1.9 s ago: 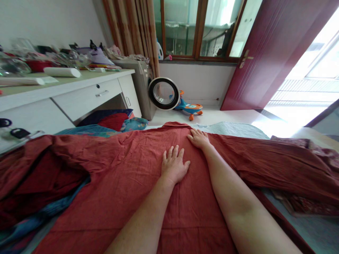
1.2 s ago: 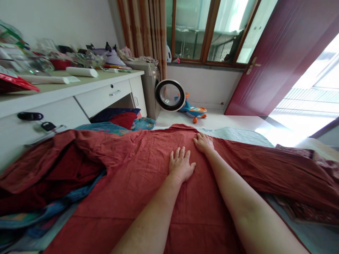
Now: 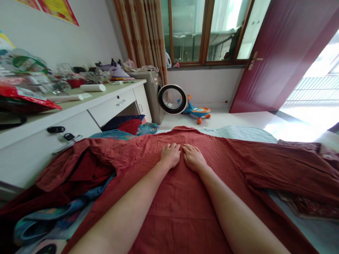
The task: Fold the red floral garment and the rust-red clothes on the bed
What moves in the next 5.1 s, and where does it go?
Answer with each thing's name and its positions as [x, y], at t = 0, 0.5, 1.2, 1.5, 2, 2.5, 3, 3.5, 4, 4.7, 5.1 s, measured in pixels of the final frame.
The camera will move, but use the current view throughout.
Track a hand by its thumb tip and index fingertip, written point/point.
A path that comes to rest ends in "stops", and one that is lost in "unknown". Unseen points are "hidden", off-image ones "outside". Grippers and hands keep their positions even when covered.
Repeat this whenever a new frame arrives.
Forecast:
left hand: [180, 151]/[180, 147] [177, 139]/[174, 134] [172, 136]/[170, 133] [171, 137]/[171, 135] [168, 136]/[166, 133] [165, 138]/[159, 135] [166, 138]/[161, 136] [170, 139]/[169, 137] [171, 138]/[164, 134] [178, 142]/[174, 138] [179, 142]/[177, 139]

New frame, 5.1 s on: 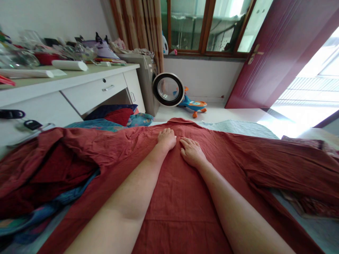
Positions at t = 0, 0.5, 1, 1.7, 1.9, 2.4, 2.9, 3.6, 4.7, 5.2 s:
left hand: [176, 136]/[173, 132] [170, 132]/[161, 127] [169, 133]/[163, 130] [162, 130]/[154, 128] [163, 131]/[155, 129] [163, 131]/[156, 128] [167, 131]/[160, 126] [169, 130]/[164, 125] [172, 139]/[169, 132] [163, 146]/[159, 136]

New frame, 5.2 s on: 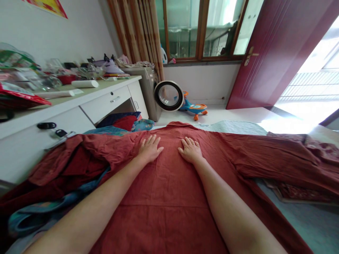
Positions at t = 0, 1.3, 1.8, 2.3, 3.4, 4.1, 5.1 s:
left hand: [162, 147]/[159, 138] [173, 156]/[165, 146] unknown
right hand: [178, 148]/[181, 140] [194, 146]/[199, 140] [203, 152]/[209, 146] [203, 153]/[210, 146] [204, 153]/[209, 147] [207, 167]/[212, 158] [218, 194]/[221, 180]

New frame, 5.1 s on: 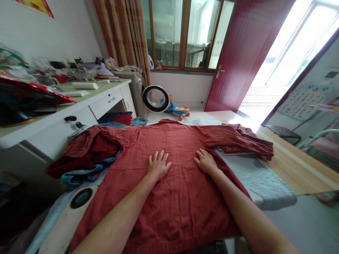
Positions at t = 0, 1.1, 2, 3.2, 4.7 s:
rust-red long-sleeved shirt: [165, 168] [168, 168] [163, 173] [162, 176] [151, 178]
right hand: [194, 158]/[196, 152] [235, 145]/[239, 135] [219, 168]/[216, 166] [201, 197]/[199, 189] [173, 225]/[169, 206]

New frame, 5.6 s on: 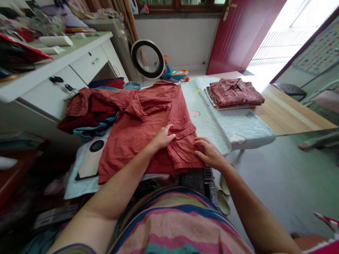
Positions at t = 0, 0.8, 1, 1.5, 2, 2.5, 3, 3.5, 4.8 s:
left hand: [174, 136]/[176, 127] [182, 158]/[179, 144] [179, 161]/[180, 149] [172, 151]/[173, 147] [182, 129]/[183, 130] [180, 128]/[182, 129] [181, 129]/[182, 131] [175, 128]/[174, 121] [158, 110]/[161, 105]
right hand: [196, 152]/[193, 146] [201, 162]/[199, 153] [204, 163]/[199, 156] [200, 166]/[197, 162] [185, 138]/[180, 136] [183, 139]/[181, 140] [187, 134]/[183, 130] [194, 125]/[188, 121] [173, 107]/[174, 102]

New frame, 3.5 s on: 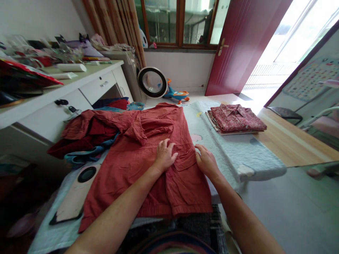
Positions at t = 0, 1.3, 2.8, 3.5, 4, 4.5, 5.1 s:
rust-red long-sleeved shirt: [149, 157] [152, 151] [154, 146] [156, 145] [156, 145] [155, 144] [155, 142]
left hand: [177, 154]/[176, 146] [159, 133]/[163, 127] [174, 124]/[174, 125] [167, 114]/[168, 111] [179, 110]/[182, 110] [179, 110]/[182, 108] [178, 126]/[178, 122]
right hand: [197, 152]/[191, 147] [175, 129]/[175, 124] [179, 119]/[180, 116] stops

